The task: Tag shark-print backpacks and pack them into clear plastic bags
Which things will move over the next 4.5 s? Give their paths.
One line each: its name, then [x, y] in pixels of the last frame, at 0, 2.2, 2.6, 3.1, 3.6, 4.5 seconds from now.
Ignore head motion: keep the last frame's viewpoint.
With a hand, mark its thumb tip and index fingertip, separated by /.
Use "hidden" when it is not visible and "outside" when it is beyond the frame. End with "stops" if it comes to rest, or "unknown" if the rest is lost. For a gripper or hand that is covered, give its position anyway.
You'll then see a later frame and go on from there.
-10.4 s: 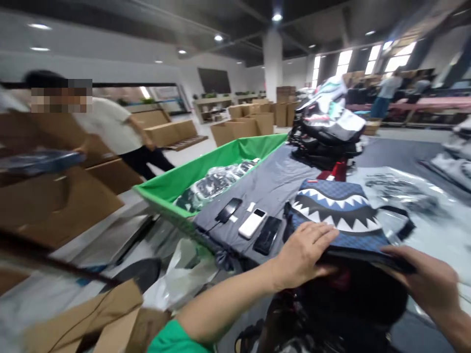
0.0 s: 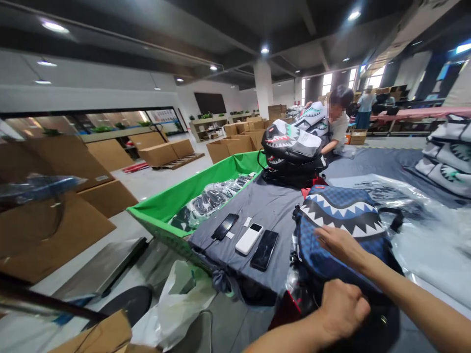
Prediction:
blue checkered shark backpack: [344, 245] [327, 228] [336, 242] [337, 247] [336, 242] [365, 223]
left hand: [368, 307]/[367, 314] [372, 306]/[373, 307] [377, 339]/[381, 332] [343, 333]/[337, 325] [293, 283]/[293, 289] unknown
right hand: [321, 241]/[317, 243] [379, 305]/[380, 311] [394, 304]/[390, 312] [384, 315]/[383, 326] [384, 327]/[377, 322] [342, 268]/[350, 271]

